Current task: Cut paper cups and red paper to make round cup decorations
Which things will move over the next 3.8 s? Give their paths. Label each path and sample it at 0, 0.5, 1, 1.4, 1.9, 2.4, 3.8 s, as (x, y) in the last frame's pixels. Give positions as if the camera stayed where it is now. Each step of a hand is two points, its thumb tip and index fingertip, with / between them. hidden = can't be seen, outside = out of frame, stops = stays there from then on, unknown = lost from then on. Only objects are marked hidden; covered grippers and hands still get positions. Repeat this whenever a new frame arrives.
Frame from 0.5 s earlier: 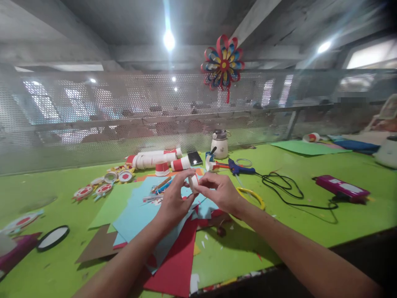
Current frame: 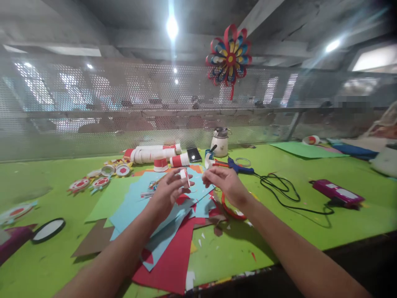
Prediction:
round cut paper cup base: (185, 178) (190, 202) (192, 207) (192, 207) (194, 211) (195, 231) (192, 186)
left hand: (188, 181)/(187, 172) (193, 186)/(200, 192) (202, 190)/(209, 202) (205, 189)/(208, 201) (202, 192)/(209, 206) (217, 217)/(212, 228) (189, 178)/(197, 171)
right hand: (206, 176)/(205, 183) (210, 176)/(210, 183) (210, 186)/(205, 192) (207, 187)/(203, 193) (211, 190)/(206, 194) (212, 177)/(216, 184) (192, 200)/(187, 175)

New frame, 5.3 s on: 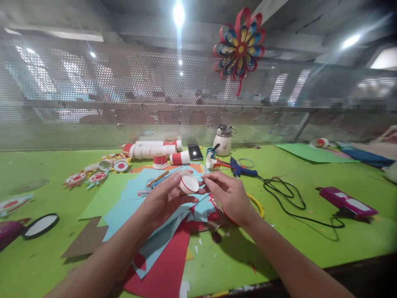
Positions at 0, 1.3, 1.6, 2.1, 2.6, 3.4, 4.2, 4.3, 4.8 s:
round cut paper cup base: (189, 185) (181, 178) (178, 177) (178, 177) (184, 180) (190, 184) (194, 188) stops
left hand: (182, 176)/(194, 173) (176, 172)/(186, 174) (172, 171)/(185, 175) (174, 173)/(187, 175) (180, 176)/(185, 172) (198, 195)/(192, 176) (203, 198)/(198, 178) stops
right hand: (206, 182)/(201, 181) (202, 186)/(197, 186) (201, 187)/(196, 188) (200, 189)/(195, 190) (200, 191)/(195, 192) (203, 185)/(199, 187) (203, 190)/(196, 192) (203, 190)/(196, 192) (204, 191)/(194, 190)

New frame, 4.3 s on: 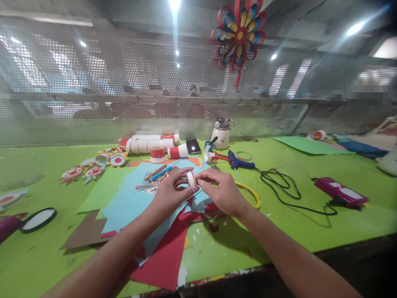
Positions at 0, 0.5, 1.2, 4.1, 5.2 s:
round cut paper cup base: (192, 180) (192, 180) (187, 182) (175, 178) hidden
small dark paper circle: (214, 226) (214, 226) (214, 226) (212, 225) (192, 194)
left hand: (200, 189)/(195, 170) (200, 187)/(194, 169) (193, 187)/(192, 169) (178, 178)/(177, 178) (181, 199)/(180, 196)
right hand: (200, 182)/(194, 184) (201, 182)/(191, 182) (202, 178)/(196, 174) (221, 221)/(221, 233) (199, 195)/(196, 198)

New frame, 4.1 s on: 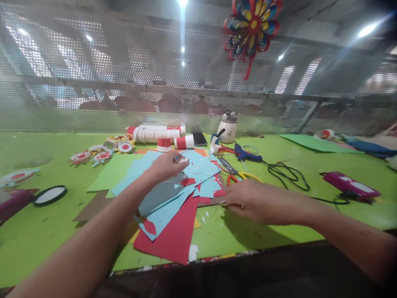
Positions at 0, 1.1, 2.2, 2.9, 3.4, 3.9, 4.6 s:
round cut paper cup base: (184, 162) hidden hidden hidden (179, 182) stops
small dark paper circle: (224, 204) (201, 178) (210, 165) (211, 164) (209, 167) (203, 169) (202, 172)
left hand: (187, 163)/(185, 164) (189, 184)/(188, 182) (197, 180)/(195, 180) (187, 174)/(185, 174) (185, 160)/(189, 164) (199, 171)/(205, 166) (199, 174)/(201, 177)
right hand: (232, 203)/(232, 214) (207, 180)/(204, 183) (213, 169)/(212, 172) (214, 167)/(217, 173) (212, 170)/(213, 174) (208, 173)/(207, 176) (217, 148)/(217, 144)

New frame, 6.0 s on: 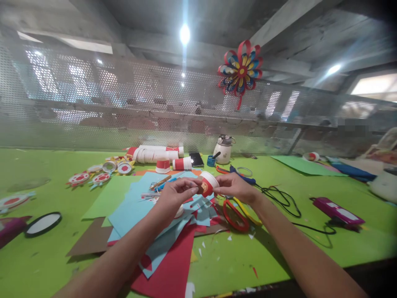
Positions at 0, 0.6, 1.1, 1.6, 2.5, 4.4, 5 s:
red and white paper cup: (208, 185) (208, 177) (205, 180) (219, 168) (213, 164) hidden (219, 170)
left hand: (199, 189)/(197, 192) (201, 192)/(200, 195) (189, 181)/(187, 184) (186, 179)/(185, 181) (197, 191)/(194, 193) (193, 205)/(203, 206) (194, 205)/(201, 207)
right hand: (215, 192)/(210, 189) (215, 181)/(209, 180) (216, 192)/(212, 189) (225, 169)/(222, 170) (216, 163)/(216, 162) unknown

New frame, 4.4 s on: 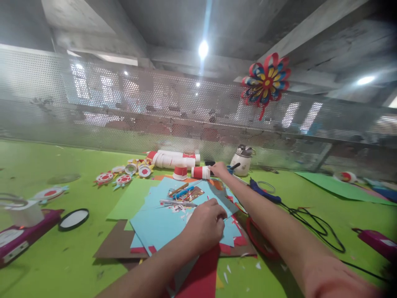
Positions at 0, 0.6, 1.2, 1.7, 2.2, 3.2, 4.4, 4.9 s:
red and white paper cup: (181, 172) (182, 168) (192, 158) (227, 191) (226, 200) (237, 197) (231, 198) (227, 199)
left hand: (218, 220)/(228, 223) (219, 220)/(226, 223) (216, 211)/(223, 210) (225, 197)/(221, 204) (207, 189)/(208, 188) (221, 202)/(220, 190) (230, 203)/(226, 204) (227, 203)/(216, 186)

